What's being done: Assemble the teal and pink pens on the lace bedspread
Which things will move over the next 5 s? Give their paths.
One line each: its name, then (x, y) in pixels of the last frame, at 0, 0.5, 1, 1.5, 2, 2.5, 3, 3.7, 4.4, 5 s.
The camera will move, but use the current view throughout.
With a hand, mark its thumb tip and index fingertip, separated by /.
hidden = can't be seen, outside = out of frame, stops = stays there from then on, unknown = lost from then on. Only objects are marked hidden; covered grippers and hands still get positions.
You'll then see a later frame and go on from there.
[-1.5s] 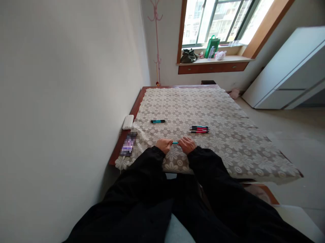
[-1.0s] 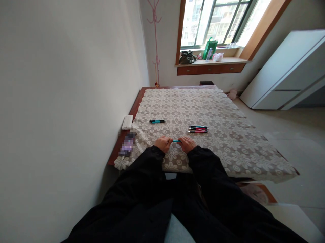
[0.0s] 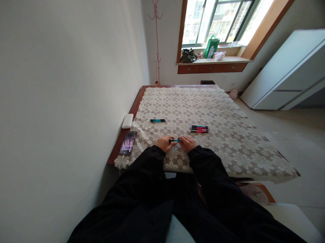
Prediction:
black pen grip section: (172, 140) (172, 141) (169, 137) (167, 135) (167, 136) (170, 138) (168, 137) stops
left hand: (175, 142)/(174, 140) (174, 141)/(173, 143) (170, 139)/(171, 138) (167, 137)/(169, 135) (168, 137)/(169, 135) (170, 140)/(173, 138) (169, 139)/(171, 137) (170, 141)/(170, 141) (166, 140)/(170, 138) (165, 140)/(170, 140)
right hand: (179, 141)/(178, 140) (179, 141)/(178, 141) (185, 139)/(181, 137) (185, 139)/(179, 139) (185, 140)/(181, 138) (181, 138)/(181, 139) (183, 138)/(181, 138) (185, 139)/(181, 139) (181, 141)/(179, 140) (179, 142)/(178, 142)

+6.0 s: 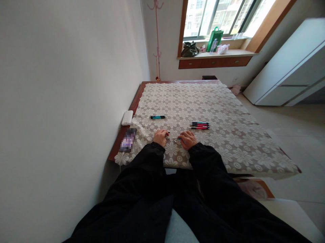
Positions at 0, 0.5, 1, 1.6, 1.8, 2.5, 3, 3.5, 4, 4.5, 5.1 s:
teal pen barrel: (180, 138) (180, 139) (182, 142) (185, 142) (183, 142) (182, 141) (177, 139) (178, 139) (178, 140) (181, 137) (184, 136)
left hand: (164, 136)/(169, 136) (165, 136)/(169, 135) (168, 140)/(170, 138) (170, 138)/(170, 137) (168, 139)/(170, 136) (175, 142)/(176, 141) (174, 137)/(174, 136) (174, 138)/(174, 137) (175, 139)/(176, 137) stops

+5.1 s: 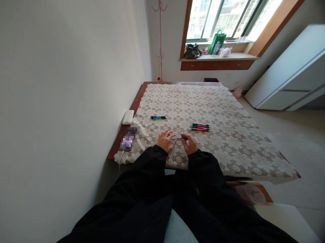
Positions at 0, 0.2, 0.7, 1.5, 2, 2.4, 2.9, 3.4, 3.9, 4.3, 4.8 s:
left hand: (175, 142)/(176, 135) (174, 142)/(176, 137) (174, 141)/(174, 141) (171, 137)/(172, 137) (169, 136)/(170, 136) (173, 139)/(174, 139) (171, 138)/(172, 138) (170, 138)/(172, 138) (172, 139)/(174, 139) stops
right hand: (182, 140)/(182, 134) (183, 140)/(181, 135) (182, 139)/(182, 135) (185, 138)/(182, 136) (188, 137)/(186, 135) (182, 139)/(179, 138) (184, 137)/(182, 136) (186, 138)/(184, 136) (183, 139)/(180, 137) (181, 140)/(178, 139) (180, 141)/(177, 140)

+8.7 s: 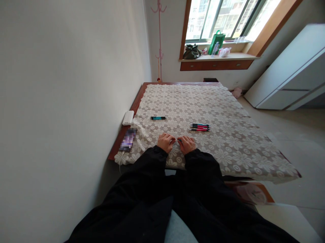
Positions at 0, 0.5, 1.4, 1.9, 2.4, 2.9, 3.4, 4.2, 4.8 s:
left hand: (175, 140)/(175, 140) (174, 141)/(174, 141) (173, 141)/(174, 141) (173, 141)/(175, 141) (173, 142)/(174, 141) (174, 141)/(175, 141) (170, 143)/(172, 139) stops

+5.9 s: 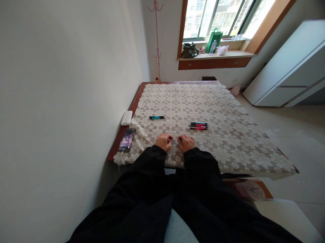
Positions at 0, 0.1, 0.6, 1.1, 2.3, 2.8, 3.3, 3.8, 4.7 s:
black pen grip section: hidden hidden hidden (169, 134) (170, 136) (173, 139) (172, 139) (172, 141) (174, 138)
left hand: (171, 140)/(172, 140) (172, 141)/(173, 140) (173, 140)/(174, 138) (170, 142)/(172, 133) (170, 138)/(172, 137) (173, 140)/(175, 139) (174, 140)/(175, 139) (175, 142)/(175, 140) (169, 135)/(171, 134)

